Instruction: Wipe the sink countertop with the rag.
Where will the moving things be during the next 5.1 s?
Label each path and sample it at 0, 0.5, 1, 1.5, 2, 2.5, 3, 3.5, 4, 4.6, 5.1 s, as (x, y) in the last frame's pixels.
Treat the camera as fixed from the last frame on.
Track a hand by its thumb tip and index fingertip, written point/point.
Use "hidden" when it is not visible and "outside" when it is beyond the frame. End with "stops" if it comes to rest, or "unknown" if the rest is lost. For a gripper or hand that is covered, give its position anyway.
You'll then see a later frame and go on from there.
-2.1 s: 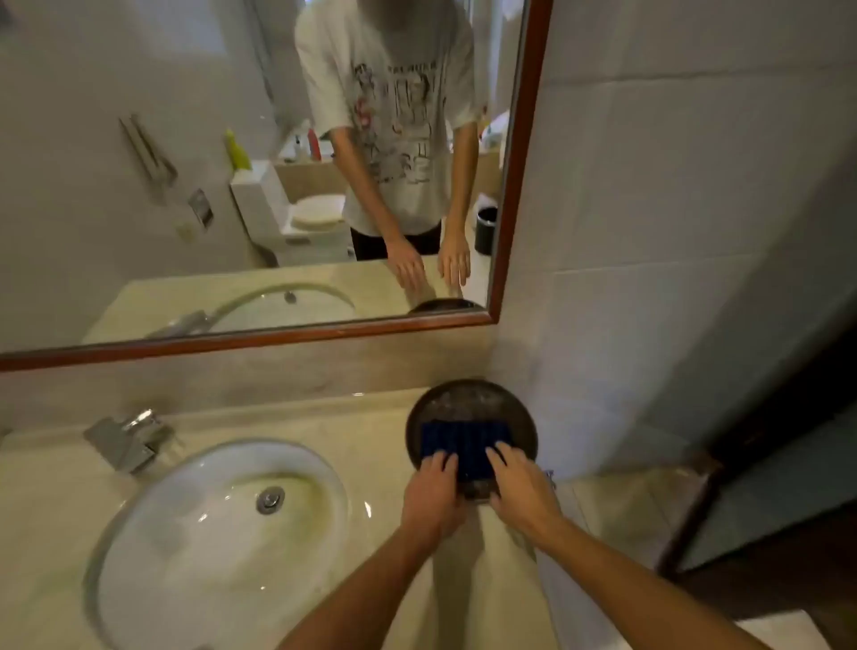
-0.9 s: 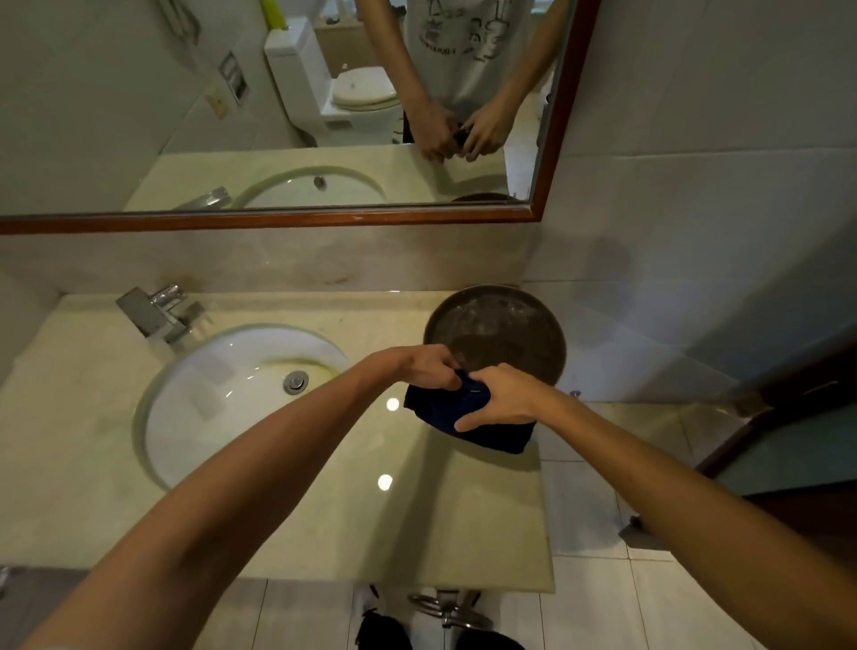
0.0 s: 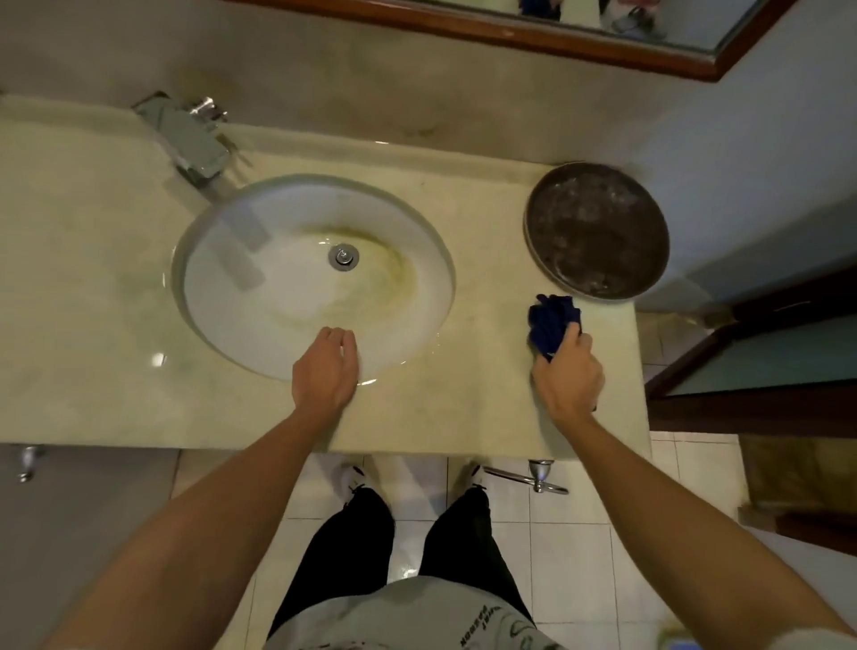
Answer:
dark blue rag: (556, 335) (418, 295) (629, 347) (603, 392) (386, 361) (463, 311) (441, 347) (410, 214) (375, 154) (418, 238) (453, 171)
left hand: (341, 335)/(347, 355) (341, 333)/(346, 348) (345, 336)/(342, 369) (345, 331)/(343, 366) (313, 313)/(325, 322) (289, 322)/(298, 338) (298, 336)/(301, 353) (293, 331)/(301, 348) stops
right hand: (544, 357)/(570, 335) (414, 302)/(416, 292) (632, 359)/(636, 355) (591, 411)/(613, 398) (367, 382)/(387, 360) (442, 313)/(458, 305) (426, 364)/(443, 352) (415, 230)/(415, 222) (388, 164)/(374, 143) (435, 224)/(414, 216) (477, 178)/(461, 152)

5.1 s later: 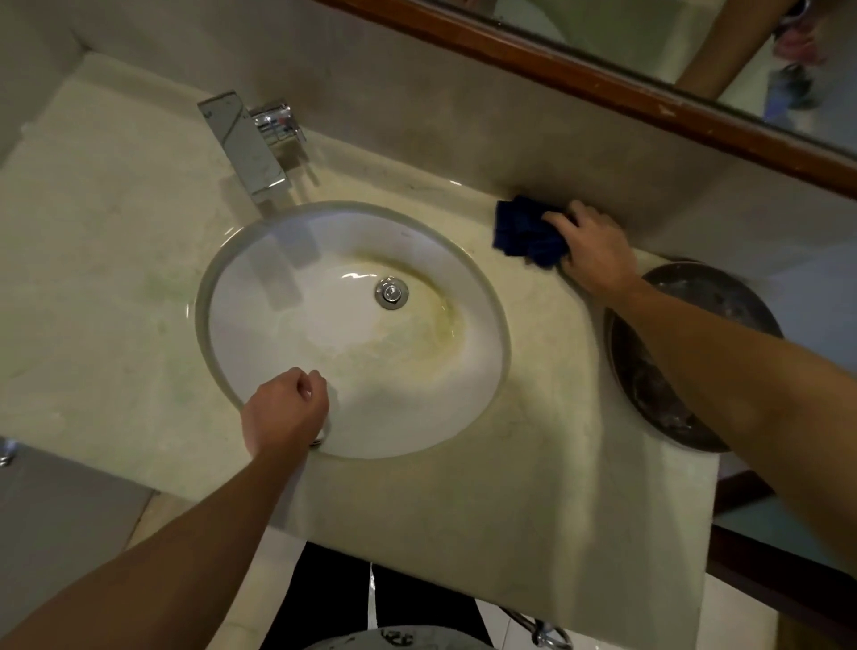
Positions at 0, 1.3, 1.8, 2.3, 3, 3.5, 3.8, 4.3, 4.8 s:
dark blue rag: (538, 233) (534, 352) (436, 415) (538, 444) (526, 398) (558, 398) (584, 263) (427, 197) (553, 239)
left hand: (306, 377)/(305, 407) (307, 376)/(308, 411) (314, 376)/(312, 414) (316, 376)/(313, 414) (314, 377)/(308, 412) (315, 375)/(313, 410) (314, 377)/(308, 415) (323, 371)/(318, 405) (323, 370)/(315, 407)
right hand: (566, 252)/(554, 218) (537, 380)/(545, 354) (434, 442)/(444, 419) (547, 496)/(577, 501) (522, 409)/(536, 377) (547, 378)/(536, 379) (570, 272)/(584, 276) (412, 211)/(421, 169) (549, 251)/(544, 208)

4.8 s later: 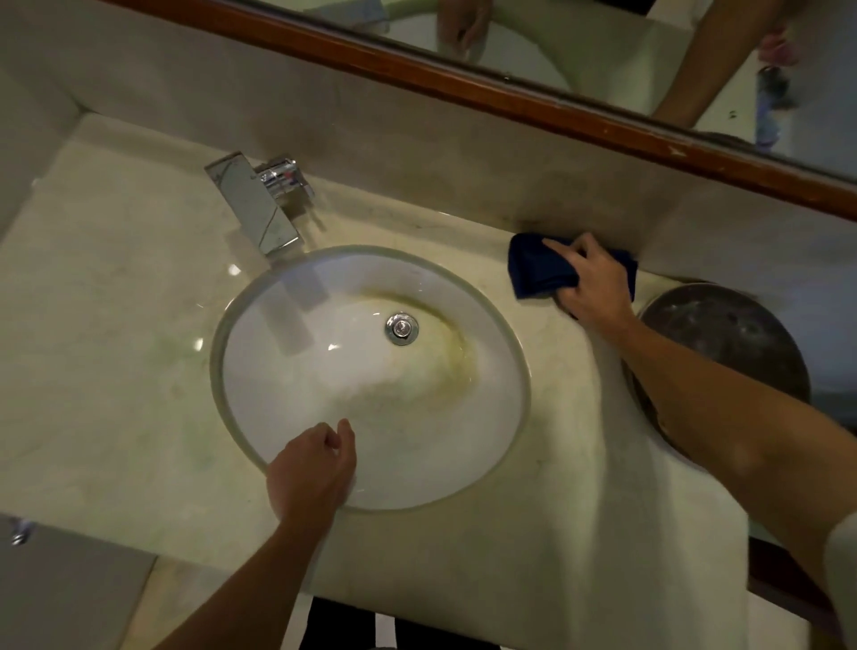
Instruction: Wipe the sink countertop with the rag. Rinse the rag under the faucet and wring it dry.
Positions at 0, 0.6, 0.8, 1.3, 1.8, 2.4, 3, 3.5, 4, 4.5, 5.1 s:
dark blue rag: (562, 269) (545, 406) (588, 461) (694, 601) (514, 465) (523, 490) (269, 515) (501, 574) (532, 445) (532, 297) (455, 340)
left hand: (343, 420)/(337, 460) (341, 427)/(332, 469) (339, 427)/(336, 464) (338, 429)/(331, 469) (335, 428)/(336, 465) (340, 427)/(338, 465) (259, 389)/(282, 407) (324, 436)/(332, 443) (317, 420)/(327, 456) (330, 417)/(332, 458) (350, 338)/(382, 370)
right hand: (560, 282)/(552, 239) (538, 422)/(531, 373) (581, 486)/(582, 428) (674, 614)/(725, 600) (500, 482)/(534, 453) (509, 507)/(541, 475) (250, 529)/(293, 485) (494, 601)/(522, 558) (525, 464)/(542, 422) (530, 310)/(538, 274) (468, 346)/(452, 330)

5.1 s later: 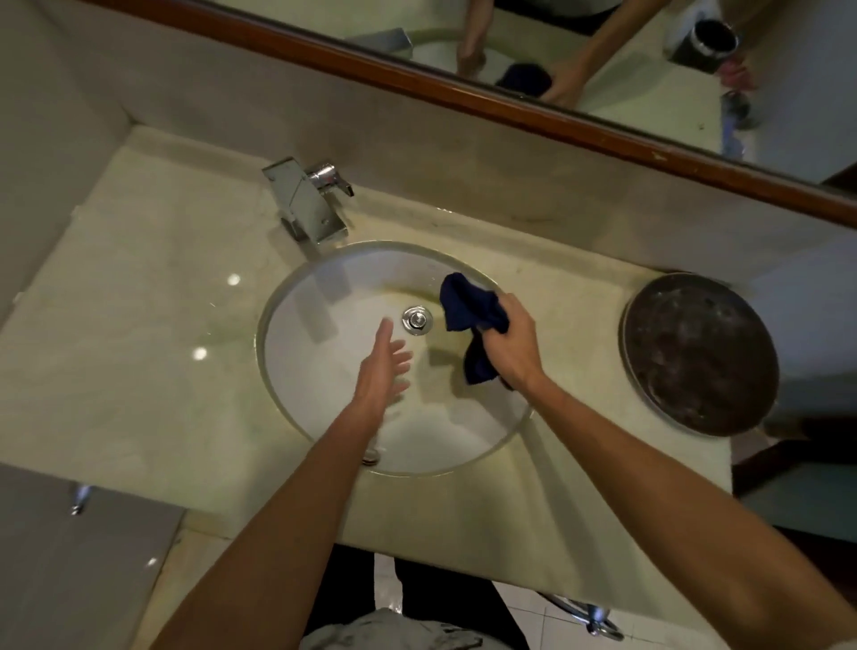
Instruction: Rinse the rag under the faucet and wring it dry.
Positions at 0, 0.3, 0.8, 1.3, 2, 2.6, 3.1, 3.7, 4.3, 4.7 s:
dark blue rag: (477, 319) (370, 324) (339, 286) (348, 291) (370, 318) (351, 312) (326, 292) (337, 291) (367, 312) (396, 331)
left hand: (386, 317)/(411, 349) (386, 296)/(377, 311) (349, 286)/(344, 292) (344, 304)/(348, 276) (365, 293)/(340, 287) (363, 290)/(346, 285) (343, 277)/(318, 275) (354, 278)/(337, 272) (364, 279)/(367, 274) (387, 278)/(399, 287)
right hand: (488, 324)/(475, 309) (376, 360)/(370, 298) (332, 189)/(343, 187) (381, 203)/(378, 237) (353, 317)/(356, 313) (344, 345)/(359, 295) (344, 314)/(348, 303) (384, 217)/(380, 196) (382, 270)/(368, 293) (415, 305)/(363, 342)

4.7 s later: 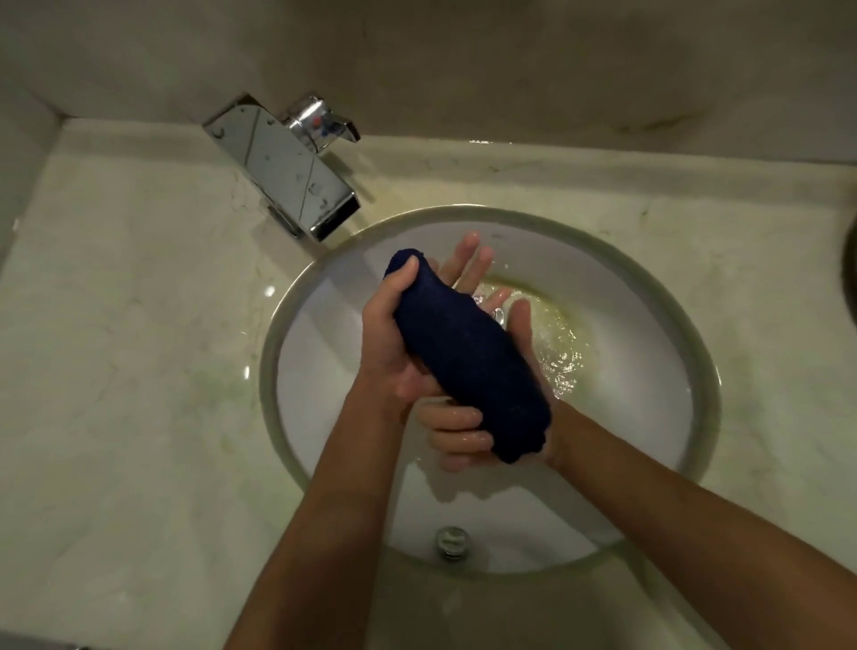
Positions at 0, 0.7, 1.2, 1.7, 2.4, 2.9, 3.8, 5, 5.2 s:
dark blue rag: (467, 355) (458, 392) (434, 399) (464, 383) (434, 381) (440, 382) (464, 382) (487, 337) (510, 329)
left hand: (436, 268)/(458, 278) (460, 323)/(459, 347) (440, 334)/(445, 353) (412, 314)/(443, 309) (467, 259)/(461, 297) (451, 296)/(453, 326) (416, 286)/(458, 281) (446, 221)/(409, 210) (505, 292)/(492, 319)
right hand: (494, 306)/(416, 384) (434, 421)/(466, 408) (427, 458)/(446, 432) (451, 435)/(436, 422) (382, 441)/(406, 424) (410, 416)/(435, 408) (475, 420)/(416, 407) (470, 404)/(530, 335) (501, 401)/(577, 317)

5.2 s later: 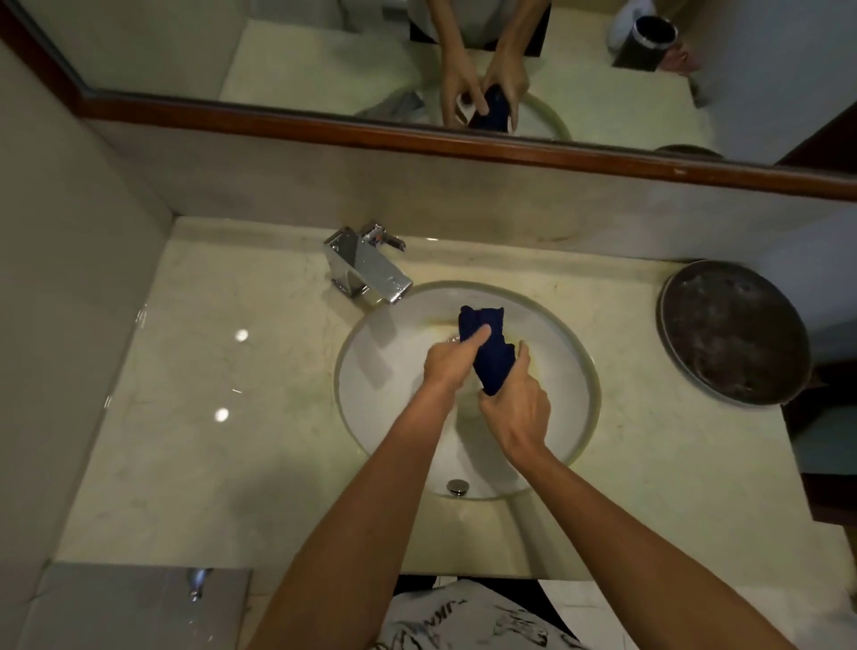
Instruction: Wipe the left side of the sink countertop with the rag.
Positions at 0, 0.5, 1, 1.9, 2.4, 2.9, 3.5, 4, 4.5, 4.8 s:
dark blue rag: (489, 351) (519, 350) (563, 383) (567, 389) (610, 356) (543, 351) (390, 354) (204, 243) (229, 245) (230, 240)
left hand: (486, 331)/(478, 346) (511, 339)/(516, 341) (551, 367)/(524, 372) (564, 338)/(562, 336) (571, 352)/(568, 355) (557, 319)/(535, 344) (338, 322)/(346, 315) (132, 203)/(150, 239) (206, 267)/(210, 231) (195, 242)/(212, 214)
right hand: (486, 392)/(523, 343) (511, 389)/(508, 386) (559, 360)/(546, 362) (591, 366)/(587, 334) (647, 301)/(637, 310) (548, 374)/(538, 350) (421, 352)/(418, 350) (233, 197)/(278, 207) (330, 237)/(330, 239) (328, 240)/(333, 240)

